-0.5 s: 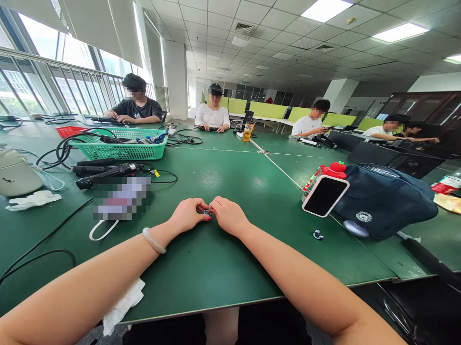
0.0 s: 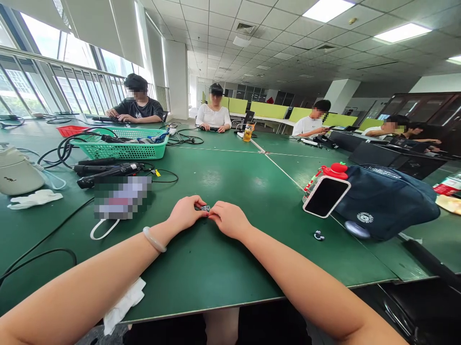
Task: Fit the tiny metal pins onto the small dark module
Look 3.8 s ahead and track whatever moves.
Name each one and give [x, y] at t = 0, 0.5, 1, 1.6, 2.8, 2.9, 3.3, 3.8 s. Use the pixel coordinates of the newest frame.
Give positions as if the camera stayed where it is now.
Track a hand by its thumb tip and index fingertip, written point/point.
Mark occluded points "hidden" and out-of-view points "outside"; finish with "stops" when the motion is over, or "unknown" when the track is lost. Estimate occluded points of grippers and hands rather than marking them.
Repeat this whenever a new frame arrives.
right hand: [210, 216]/[210, 216] [215, 210]/[216, 212] [216, 208]/[218, 213] [228, 213]/[231, 212] [225, 211]/[225, 214] [224, 212]/[225, 215] [222, 207]/[222, 211] [217, 209]/[215, 209]

